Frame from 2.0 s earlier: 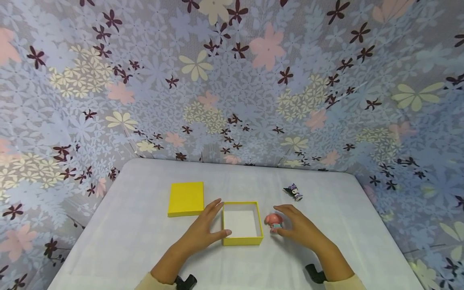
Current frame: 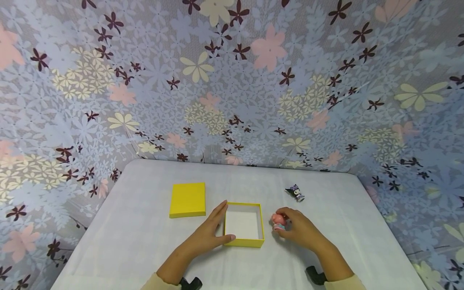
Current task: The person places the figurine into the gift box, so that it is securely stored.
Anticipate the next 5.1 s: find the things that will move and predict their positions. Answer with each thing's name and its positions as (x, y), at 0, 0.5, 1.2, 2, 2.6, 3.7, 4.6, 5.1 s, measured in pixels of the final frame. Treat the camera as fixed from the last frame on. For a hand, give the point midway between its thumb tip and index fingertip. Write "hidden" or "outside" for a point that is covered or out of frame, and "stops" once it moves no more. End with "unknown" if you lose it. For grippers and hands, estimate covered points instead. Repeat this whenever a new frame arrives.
pink and white Hello Kitty figurine: (278, 222) (280, 220) (282, 220) (279, 216) (272, 214) (254, 215) (244, 219) (240, 220)
right hand: (280, 220) (281, 219) (285, 219) (281, 215) (275, 212) (258, 215) (249, 217) (245, 219)

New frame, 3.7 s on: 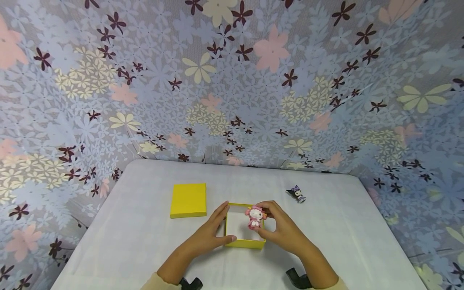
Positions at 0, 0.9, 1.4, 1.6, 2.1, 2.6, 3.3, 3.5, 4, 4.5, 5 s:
pink and white Hello Kitty figurine: (255, 217) (245, 220) (241, 222) (239, 223) (236, 224) stops
right hand: (259, 217) (250, 219) (246, 220) (245, 221) (242, 223) (242, 224) (241, 223) (241, 223) (241, 221) (243, 215) (248, 212)

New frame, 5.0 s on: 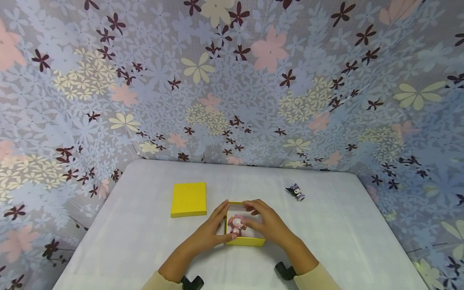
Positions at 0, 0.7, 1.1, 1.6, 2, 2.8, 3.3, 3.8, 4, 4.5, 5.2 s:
right hand: (248, 211) (261, 203) (270, 199) (277, 193) (285, 190) (299, 188) (300, 187) (298, 188) (298, 189) (298, 191) (297, 195)

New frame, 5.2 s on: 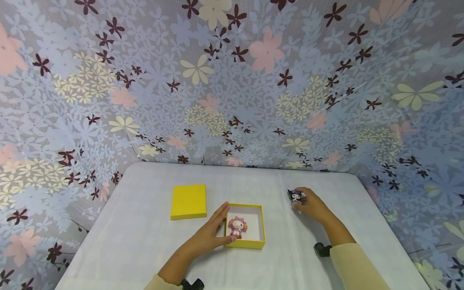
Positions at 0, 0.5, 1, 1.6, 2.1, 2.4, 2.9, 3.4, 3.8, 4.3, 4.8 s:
black and purple Kuromi figurine: (296, 197) (296, 198) (296, 196) (295, 195) (292, 195) (291, 195) (287, 199) (285, 203) (284, 205) (280, 209) (276, 212)
right hand: (298, 196) (299, 198) (299, 195) (297, 194) (296, 194) (294, 195) (290, 198) (289, 202) (287, 205) (284, 209) (279, 212)

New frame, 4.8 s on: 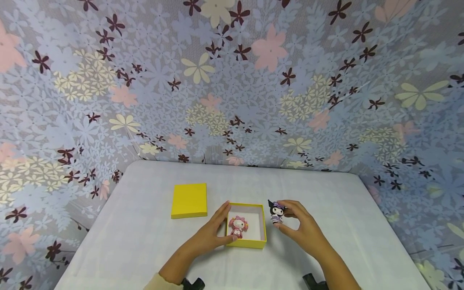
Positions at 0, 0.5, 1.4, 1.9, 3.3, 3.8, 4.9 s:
black and purple Kuromi figurine: (277, 212) (269, 216) (258, 221) (256, 221) (253, 226) stops
right hand: (280, 212) (273, 216) (262, 221) (259, 221) (256, 225) stops

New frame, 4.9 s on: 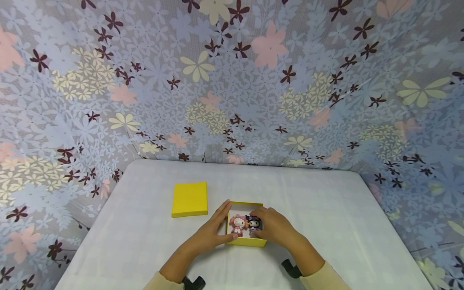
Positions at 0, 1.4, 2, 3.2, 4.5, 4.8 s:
right hand: (256, 224) (258, 219) (263, 219) stops

